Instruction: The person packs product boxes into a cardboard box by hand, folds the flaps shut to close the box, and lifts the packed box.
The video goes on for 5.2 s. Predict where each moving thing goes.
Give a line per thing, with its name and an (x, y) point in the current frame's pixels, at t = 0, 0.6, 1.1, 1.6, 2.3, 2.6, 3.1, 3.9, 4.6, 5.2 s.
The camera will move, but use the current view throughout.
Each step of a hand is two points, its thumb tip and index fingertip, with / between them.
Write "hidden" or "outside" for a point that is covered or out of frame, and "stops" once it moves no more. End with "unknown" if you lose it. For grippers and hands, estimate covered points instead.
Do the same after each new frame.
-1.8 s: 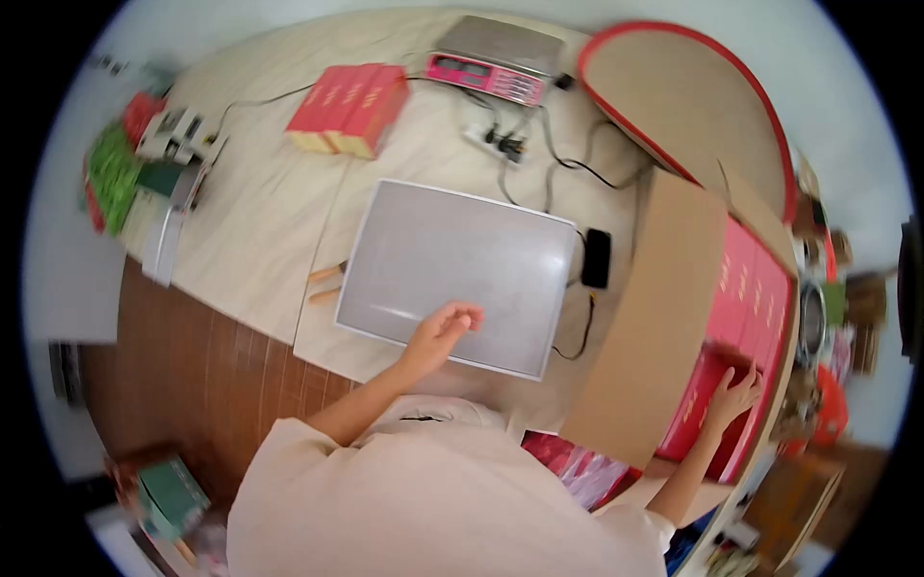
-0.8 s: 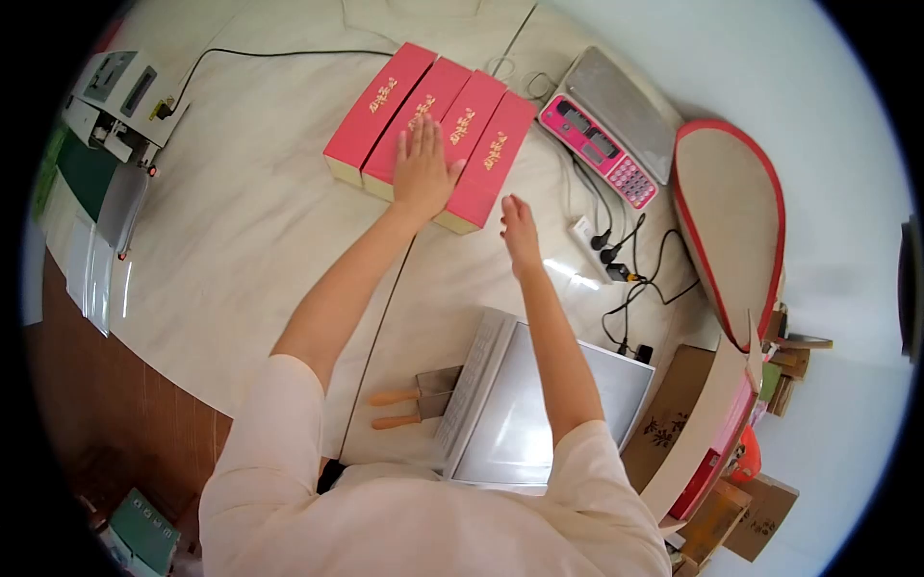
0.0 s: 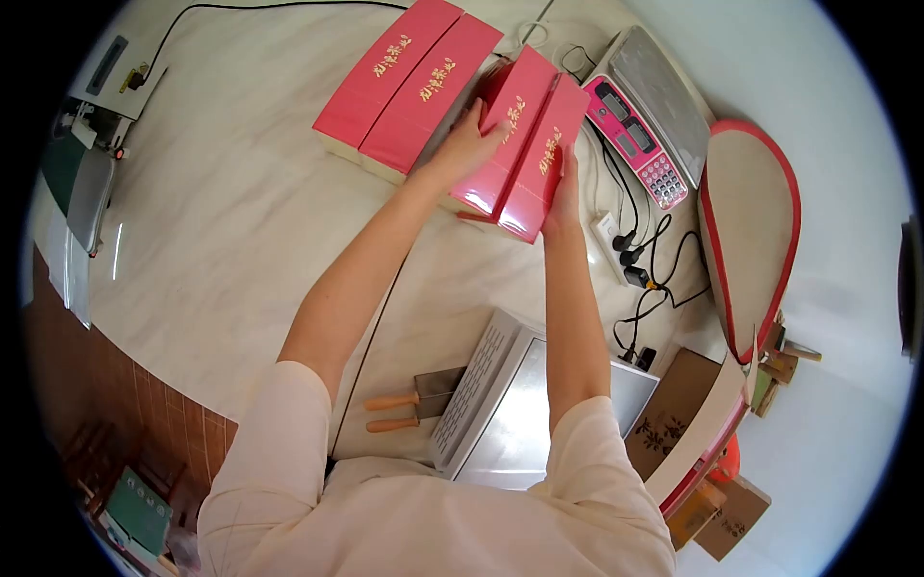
red tea box with gold lettering: (546, 159) (675, 388) (592, 454) (596, 460) (595, 460) (596, 458) (636, 472) (567, 474) (610, 463) (603, 467)
red tea box with gold lettering: (504, 133) (600, 429) (570, 495) (579, 498) (577, 495) (576, 493) (616, 501) (550, 508) (582, 489) (584, 508)
left hand: (512, 122)/(473, 99) (627, 504)/(576, 460) (592, 517)/(552, 495) (535, 529)/(505, 499) (548, 477)/(523, 440) (545, 473)/(522, 435) (589, 477)/(576, 451) (504, 517)/(489, 472) (580, 485)/(562, 451) (492, 536)/(500, 518)
right hand: (569, 143)/(540, 135) (690, 437)/(670, 375) (600, 492)/(589, 445) (688, 446)/(675, 422) (654, 471)/(646, 445) (652, 471)/(646, 446) (693, 482)/(687, 460) (635, 464)/(625, 441) (653, 467)/(646, 447) (675, 466)/(664, 440)

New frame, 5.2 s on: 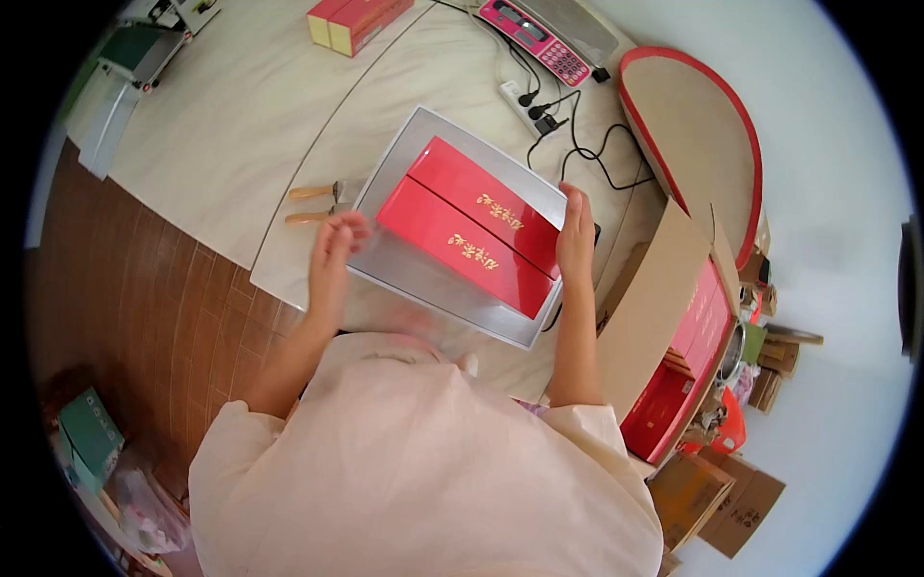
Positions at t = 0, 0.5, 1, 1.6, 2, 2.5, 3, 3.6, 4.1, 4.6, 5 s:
red tea box with gold lettering: (488, 203) (478, 200) (602, 210) (582, 233) (573, 237) (572, 238) (552, 228) (542, 232) (479, 220) (489, 224) (511, 237)
red tea box with gold lettering: (466, 248) (457, 250) (535, 190) (535, 212) (533, 212) (533, 209) (499, 196) (481, 256) (454, 266) (461, 268) (487, 279)
left hand: (337, 226)/(355, 217) (422, 245)/(414, 230) (522, 251)/(495, 187) (536, 170)/(529, 139) (539, 160)/(539, 147) (538, 160)/(537, 146) (474, 192)/(471, 186) (453, 269)/(446, 228) (466, 294)/(387, 251) (385, 203)/(357, 166) (431, 184)/(437, 198)
right hand: (579, 193)/(565, 185) (451, 174)/(455, 177) (550, 277)/(607, 229) (633, 223)/(626, 199) (615, 228)/(617, 200) (615, 228)/(613, 201) (583, 237)/(561, 223) (560, 223)/(532, 213) (495, 197)/(473, 195) (607, 224)/(580, 211) (602, 280)/(577, 256)

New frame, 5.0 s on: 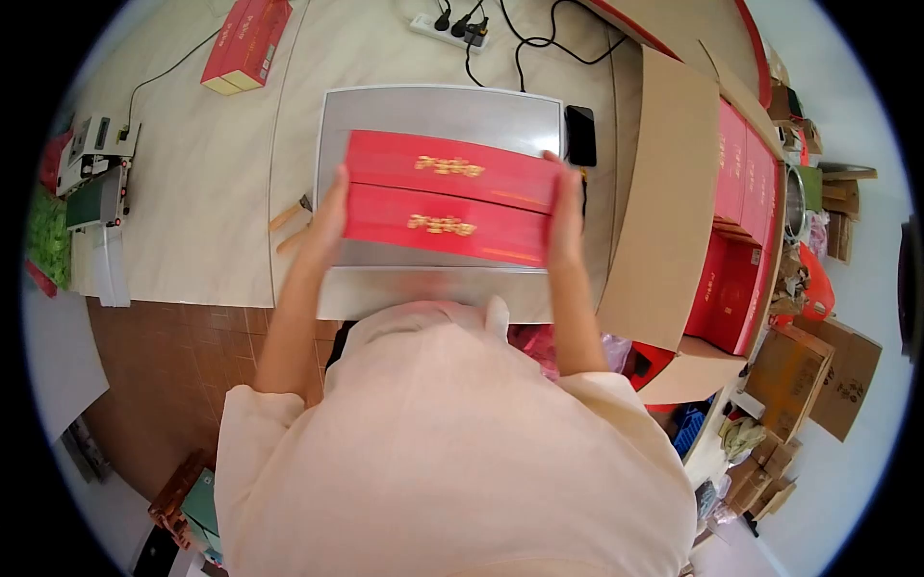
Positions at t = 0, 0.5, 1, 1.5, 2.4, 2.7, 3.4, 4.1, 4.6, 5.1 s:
red tea box with gold lettering: (452, 169) (421, 156) (366, 152) (454, 152) (428, 152) (496, 99) (493, 110) (493, 109) (498, 109) (508, 132)
red tea box with gold lettering: (445, 225) (418, 211) (364, 208) (435, 209) (381, 198) (403, 105) (404, 110) (403, 110) (406, 109) (409, 138)
left hand: (341, 164)/(371, 168) (315, 166)/(342, 173) (258, 164)/(290, 175) (347, 134)/(368, 149) (345, 191)/(326, 171) (398, 188)/(353, 113) (298, 196)/(328, 145) (294, 181)/(332, 141) (305, 154)/(343, 126) (343, 115)/(376, 112)
right hand: (580, 169)/(547, 152) (543, 136)/(516, 128) (482, 135)/(463, 131) (560, 174)/(545, 167) (403, 108)/(405, 103) (538, 164)/(517, 105) (582, 167)/(548, 124) (569, 154)/(532, 126) (558, 134)/(522, 119) (532, 116)/(496, 114)

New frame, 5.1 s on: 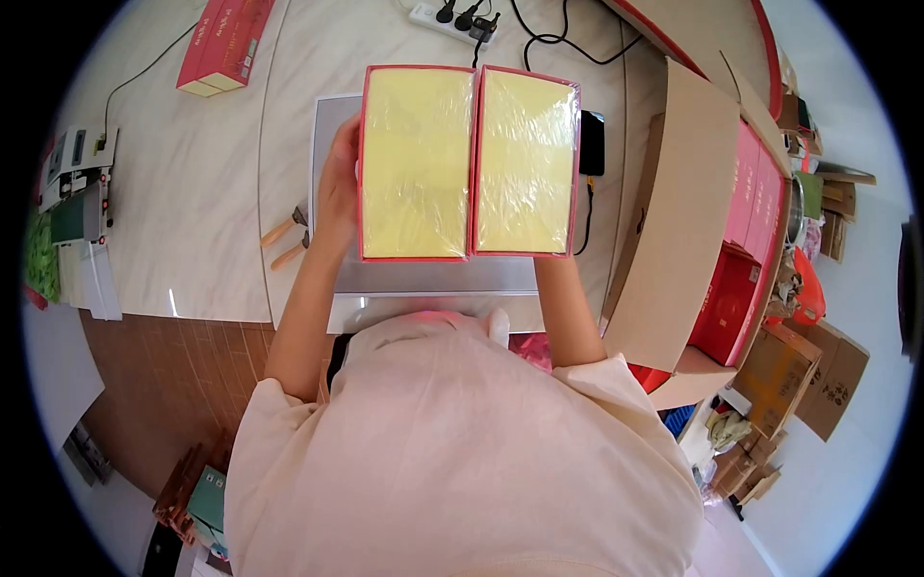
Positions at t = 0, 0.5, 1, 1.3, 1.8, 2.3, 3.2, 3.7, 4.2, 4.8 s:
red tea box with gold lettering: (527, 163) (496, 260) (525, 317) (478, 334) (452, 307) (647, 266) (382, 304) (597, 324) (692, 426) (530, 297)
red tea box with gold lettering: (416, 164) (397, 261) (367, 271) (283, 245) (245, 265) (233, 257) (193, 317) (317, 243) (498, 332) (303, 317)
left hand: (340, 142)/(376, 132) (382, 226)/(413, 216) (313, 249)/(367, 239) (238, 249)/(267, 220) (185, 299)/(216, 262) (185, 282)/(219, 240) (164, 336)/(174, 303) (250, 285)/(261, 218) (491, 361)/(540, 345) (335, 329)/(309, 277)
right hand: (555, 148)/(512, 137) (501, 198)/(468, 191) (550, 298)/(583, 245) (490, 340)/(492, 302) (459, 278)/(472, 226) (674, 232)/(647, 204) (371, 322)/(322, 304) (640, 323)/(683, 288) (711, 444)/(738, 434) (557, 284)/(593, 218)

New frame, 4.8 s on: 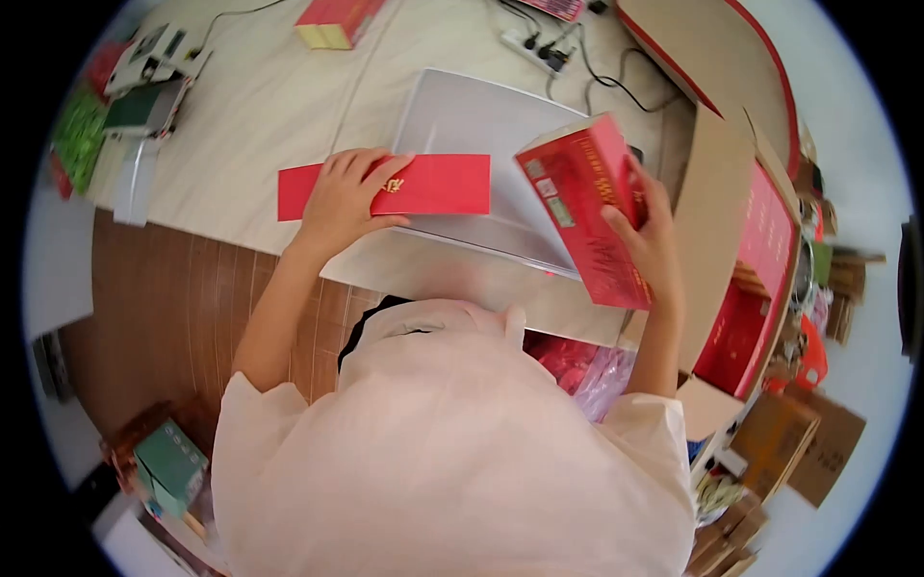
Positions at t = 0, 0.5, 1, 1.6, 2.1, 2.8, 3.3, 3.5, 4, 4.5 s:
red tea box with gold lettering: (592, 206) (503, 184) (509, 177) (493, 107) (519, 166) (581, 237) (588, 253) (564, 239) (504, 219) (493, 214)
red tea box with gold lettering: (387, 186) (344, 266) (428, 285) (436, 284) stops
left hand: (402, 221)/(407, 155) (362, 291)/(355, 232) (437, 305)/(453, 268) (445, 303)/(463, 268) (450, 301)/(448, 268) (480, 260)/(471, 224) (568, 259)/(533, 217) (542, 244)/(491, 208) (475, 239)/(427, 204) (498, 241)/(426, 214)
right hand: (613, 204)/(642, 156) (503, 154)/(493, 131) (517, 230)/(527, 156) (483, 134)/(478, 81) (507, 203)/(504, 145) (639, 226)/(590, 214) (617, 236)/(574, 222) (603, 221)/(565, 215) (577, 220)/(543, 221) (534, 283)/(556, 200)

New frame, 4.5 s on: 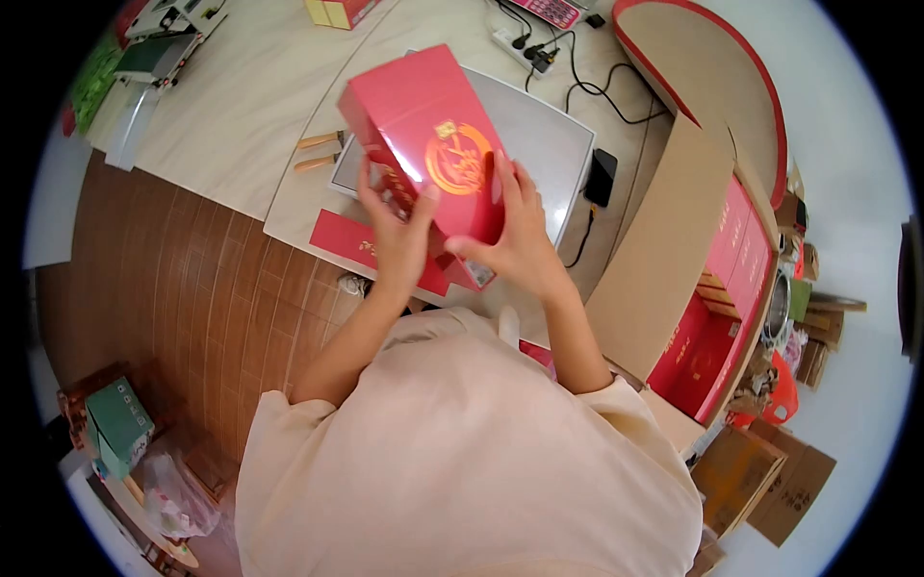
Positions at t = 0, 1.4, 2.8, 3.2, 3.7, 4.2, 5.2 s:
red tea box with gold lettering: (430, 162) (459, 174) (497, 228) (499, 272) (475, 390) (519, 427) (737, 390)
left hand: (432, 189)/(370, 162) (371, 218)/(359, 194) (338, 223)/(336, 203) (298, 225)/(306, 206) (311, 260)/(324, 241) (377, 338)/(411, 314) (556, 331)/(574, 298)
right hand: (460, 232)/(498, 158) (450, 216)/(455, 140) (489, 258)/(502, 196) (524, 274)/(485, 217) (497, 374)/(465, 307) (551, 433)/(544, 370) (739, 398)/(760, 393)

